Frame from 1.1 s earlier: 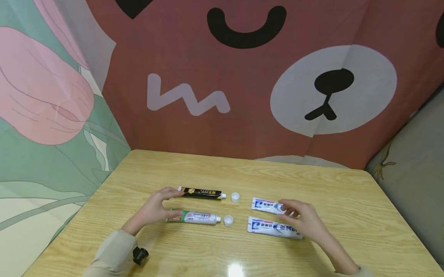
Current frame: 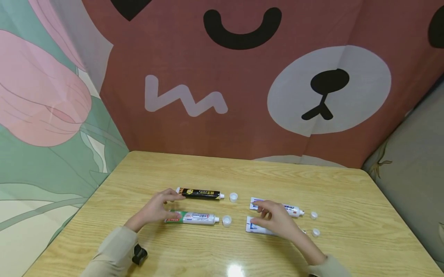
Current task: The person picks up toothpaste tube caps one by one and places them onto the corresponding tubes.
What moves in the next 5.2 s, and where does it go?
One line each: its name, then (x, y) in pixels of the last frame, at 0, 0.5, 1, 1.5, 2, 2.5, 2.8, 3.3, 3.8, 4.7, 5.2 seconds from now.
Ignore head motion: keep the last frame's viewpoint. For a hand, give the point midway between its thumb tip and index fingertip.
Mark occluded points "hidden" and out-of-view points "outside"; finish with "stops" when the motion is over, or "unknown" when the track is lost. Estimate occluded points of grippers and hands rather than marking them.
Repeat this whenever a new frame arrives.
left hand: (185, 208) (185, 210) (186, 212) (186, 215) stops
right hand: (253, 214) (242, 214) (235, 217) (231, 219) (228, 221) (227, 223) (227, 223) (227, 221) (223, 222) stops

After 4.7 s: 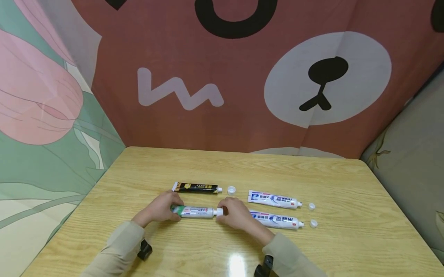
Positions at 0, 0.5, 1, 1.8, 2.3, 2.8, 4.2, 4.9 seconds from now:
right hand: (218, 216) (219, 214) (220, 211) (218, 212) (218, 209) (221, 208) (223, 209) (226, 208)

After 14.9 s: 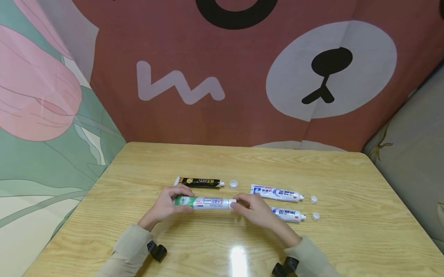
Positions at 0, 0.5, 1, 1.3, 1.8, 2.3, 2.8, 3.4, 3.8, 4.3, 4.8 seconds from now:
left hand: (195, 204) (195, 204) (196, 206) (195, 206) (191, 199) (188, 186) (193, 180) (196, 182) stops
right hand: (234, 206) (232, 207) (232, 209) (231, 209) (231, 212) (237, 197) (237, 185) (235, 187) (234, 188) (235, 187) (236, 184)

